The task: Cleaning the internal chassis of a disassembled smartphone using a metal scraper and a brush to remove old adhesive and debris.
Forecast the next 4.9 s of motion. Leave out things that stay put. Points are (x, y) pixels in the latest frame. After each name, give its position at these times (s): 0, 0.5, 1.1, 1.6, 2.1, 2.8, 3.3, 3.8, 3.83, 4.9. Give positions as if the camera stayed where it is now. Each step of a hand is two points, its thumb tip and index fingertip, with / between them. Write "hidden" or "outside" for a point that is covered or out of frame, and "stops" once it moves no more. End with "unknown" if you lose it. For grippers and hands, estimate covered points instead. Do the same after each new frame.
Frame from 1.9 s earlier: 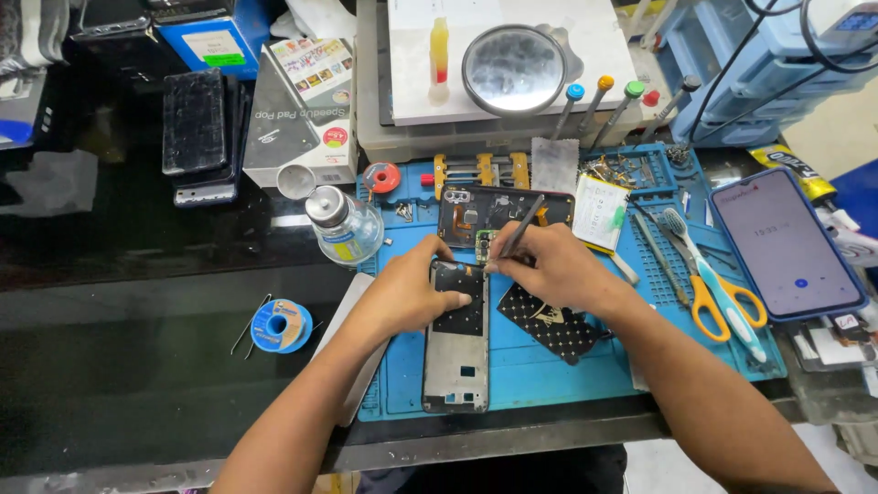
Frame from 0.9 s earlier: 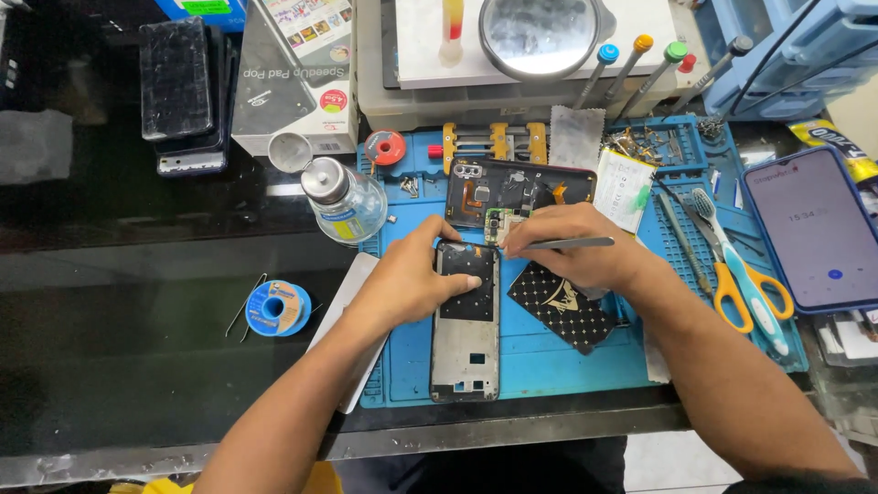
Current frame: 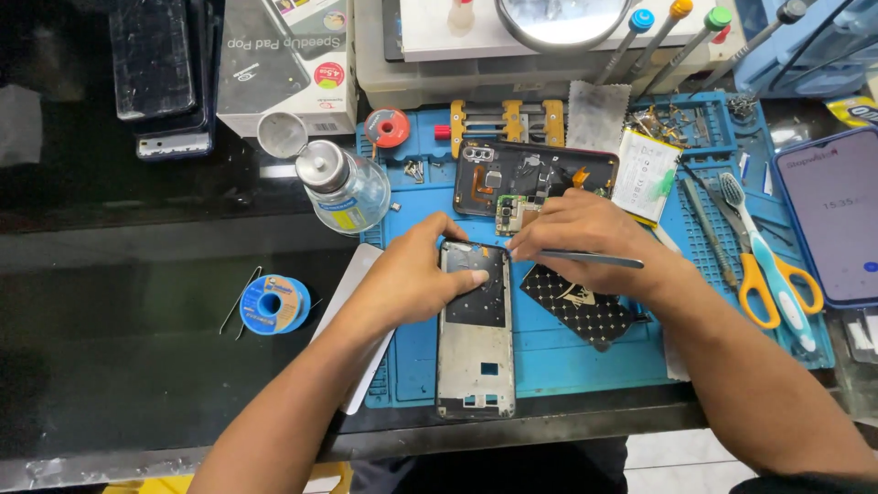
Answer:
grey and black phone chassis: (476, 329) (473, 329) (472, 329) (474, 328) (476, 332) (478, 331) (481, 331) (485, 310) stops
thin metal scraper: (578, 257) (582, 256) (578, 253) (571, 250) (572, 249) (573, 259) (583, 248) (574, 264) (582, 263) (573, 274)
left hand: (476, 277)/(462, 241) (477, 281)/(464, 246) (475, 282)/(463, 246) (475, 279)/(463, 244) (483, 285)/(466, 245) (481, 281)/(464, 244) (481, 280)/(466, 243) (490, 262)/(484, 220) (492, 264)/(486, 221) (498, 264)/(492, 218)
right hand: (520, 253)/(523, 264) (522, 257)/(525, 264) (510, 253)/(519, 261) (500, 253)/(501, 258) (506, 252)/(507, 252) (504, 251)/(510, 261) (528, 257)/(529, 265) (507, 228)/(500, 219) (511, 225)/(502, 222) (525, 207)/(512, 206)

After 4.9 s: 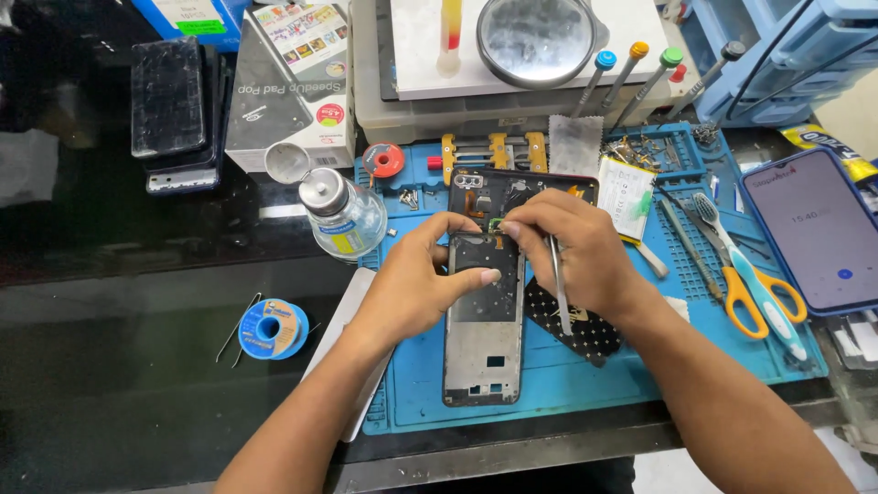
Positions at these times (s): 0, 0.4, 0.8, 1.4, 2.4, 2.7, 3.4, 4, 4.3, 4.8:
grey and black phone chassis: (484, 320) (485, 312) (484, 300) (486, 312) (486, 301) (480, 295) (461, 289) (458, 305) (450, 323) (455, 324)
thin metal scraper: (560, 281) (566, 274) (591, 259) (549, 284) (570, 275) (589, 272) (635, 249) (595, 235) (548, 215) (543, 211)
left hand: (488, 276)/(481, 234) (493, 266)/(482, 225) (488, 255)/(475, 213) (485, 256)/(475, 219) (486, 254)/(477, 213) (480, 243)/(468, 203) (466, 226)/(445, 196) (468, 242)/(468, 224) (462, 261)/(458, 247) (457, 265)/(447, 239)
right hand: (510, 221)/(499, 221) (517, 217)/(512, 225) (534, 200)/(521, 223) (528, 211)/(521, 215) (524, 217)/(514, 227) (537, 219)/(528, 216) (561, 202)/(538, 229) (521, 236)/(555, 199) (504, 262)/(509, 238) (510, 253)/(508, 232)

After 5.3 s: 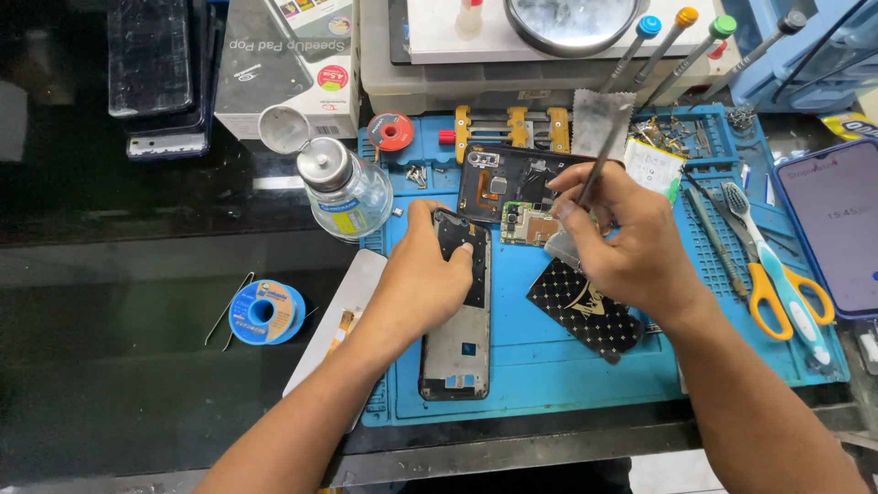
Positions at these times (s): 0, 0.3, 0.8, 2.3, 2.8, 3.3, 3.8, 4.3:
thin metal scraper: (599, 165) (576, 213) (571, 203) (546, 211) (547, 208) (542, 210) (528, 222) (552, 206)
right hand: (567, 204)/(560, 185) (528, 241)/(523, 225) (523, 231)/(521, 216) (514, 246)/(509, 232) (513, 242)/(510, 229) (512, 238)/(507, 230) (508, 259)/(500, 253) (512, 230)/(508, 224)

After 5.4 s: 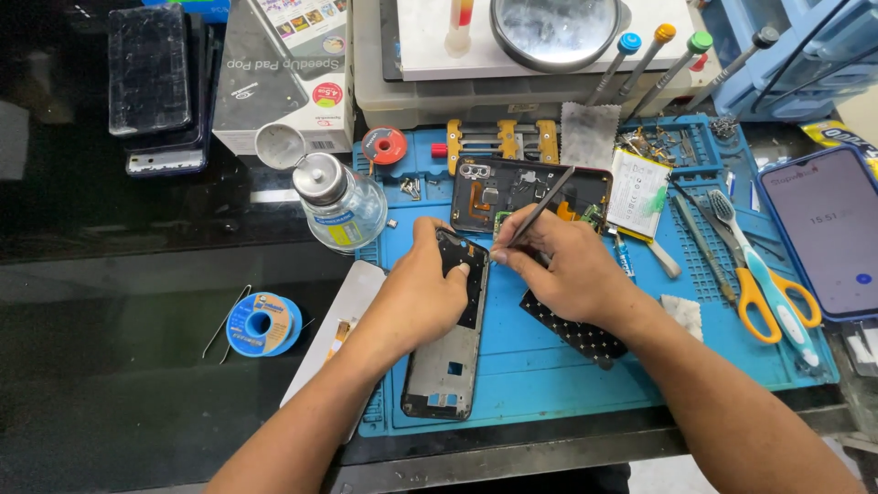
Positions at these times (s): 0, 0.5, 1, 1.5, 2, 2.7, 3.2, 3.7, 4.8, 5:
grey and black phone chassis: (449, 327) (449, 326) (448, 326) (446, 326) (448, 327) (445, 329) (433, 351) (439, 342) (461, 268) (456, 259)
thin metal scraper: (536, 213) (527, 220) (520, 223) (527, 225) (518, 234) (530, 217) (585, 198) (526, 217) (761, 263) (761, 251)
left hand: (458, 267)/(444, 238) (458, 268)/(446, 240) (459, 270)/(444, 241) (459, 264)/(436, 238) (461, 267)/(438, 241) (460, 268)/(438, 243) (481, 323)/(464, 267) (485, 296)/(490, 243) (438, 250)/(441, 216) (431, 246)/(434, 213)
right hand: (504, 254)/(501, 242) (501, 247)/(496, 241) (499, 248)/(494, 245) (499, 243)/(494, 239) (498, 245)/(486, 243) (489, 238)/(487, 234) (516, 240)/(521, 225) (519, 261)/(508, 232) (731, 266)/(753, 244) (739, 265)/(766, 252)

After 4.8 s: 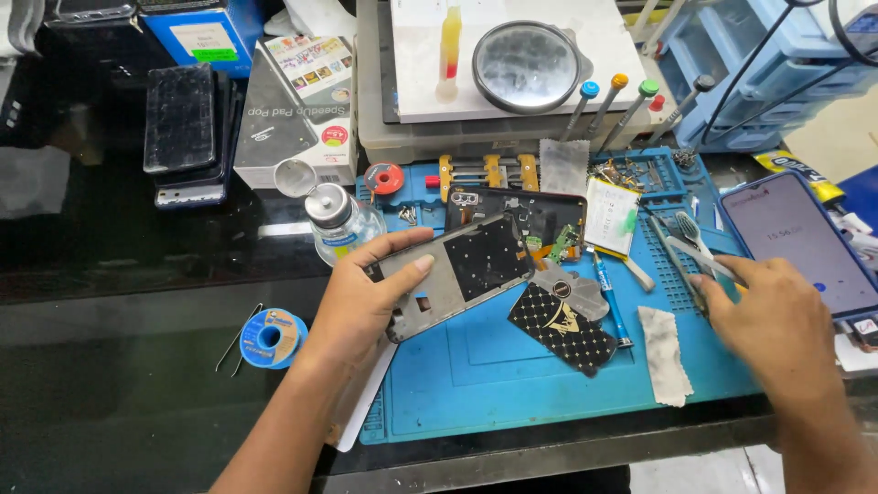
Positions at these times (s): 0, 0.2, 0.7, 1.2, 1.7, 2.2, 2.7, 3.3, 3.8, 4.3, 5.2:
grey and black phone chassis: (451, 277) (447, 269) (449, 252) (452, 249) (458, 251) (459, 239) (461, 238) (424, 230) (420, 236) (430, 244) (420, 238)
thin metal scraper: (727, 274) (727, 265) (674, 291) (621, 315) hidden hidden hidden (611, 310) (583, 338) (554, 367) hidden
blue and white toothbrush: (727, 279) (730, 279) (646, 281) (599, 297) (572, 302) (538, 309) (522, 329) (576, 294) (531, 345) (521, 346) (507, 364)
left hand: (431, 261)/(433, 233) (425, 257)/(428, 230) (416, 246)/(418, 219) (422, 248)/(424, 216) (427, 253)/(429, 221) (421, 250)/(418, 217) (421, 250)/(417, 218) (397, 244)/(389, 208) (400, 253)/(386, 210) (413, 264)/(399, 218) (402, 264)/(388, 220)
right hand: (700, 278)/(720, 259) (709, 278)/(733, 266) (633, 312)/(652, 265) (602, 313)/(593, 275) (575, 318)/(558, 291) (545, 330)/(527, 323) (527, 343)/(510, 337) (584, 308)/(564, 293) (534, 362)/(522, 333) (515, 362)/(505, 348) (518, 379)/(498, 362)

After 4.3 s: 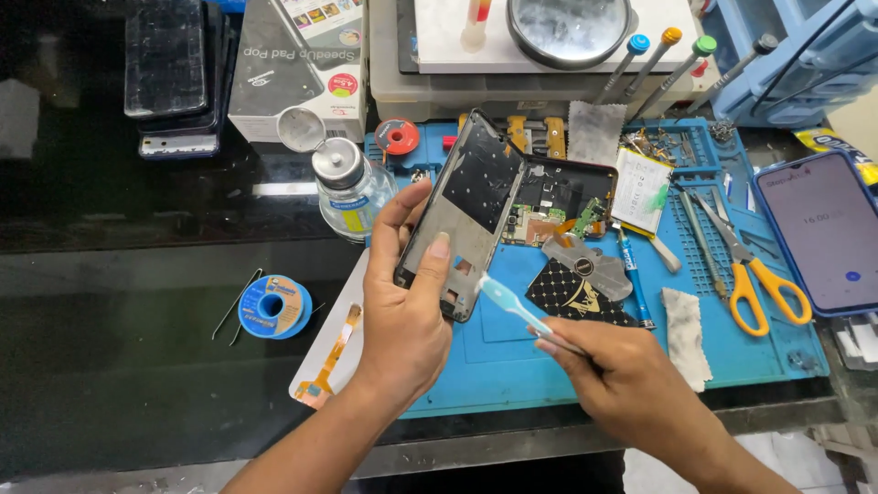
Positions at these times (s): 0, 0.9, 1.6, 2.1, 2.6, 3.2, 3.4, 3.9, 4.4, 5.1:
grey and black phone chassis: (461, 218) (452, 212) (449, 208) (452, 214) (464, 216) (478, 221) (495, 234) (514, 261) (525, 271) (472, 267)
thin metal scraper: (583, 355) hidden hidden hidden hidden (690, 274) (658, 275) (740, 225) (714, 219) (675, 288)
blue and white toothbrush: (551, 333) (534, 351) (567, 315) (573, 300) (564, 326) (655, 253) (634, 249) (690, 225) (670, 230) (644, 285)
left hand: (442, 240)/(427, 187) (430, 240)/(416, 190) (426, 239)/(406, 192) (427, 241)/(407, 193) (439, 244)/(420, 203) (445, 238)/(421, 190) (461, 246)/(447, 199) (470, 253)/(458, 200) (477, 260)/(468, 201) (469, 263)/(440, 187)
right hand: (542, 348)/(529, 333) (542, 365)/(521, 347) (568, 329)/(553, 308) (574, 316)/(562, 293) (570, 341)/(551, 328) (652, 268)/(633, 264) (635, 263)/(621, 238) (681, 236)/(646, 235) (648, 246)/(633, 249) (639, 302)/(604, 280)

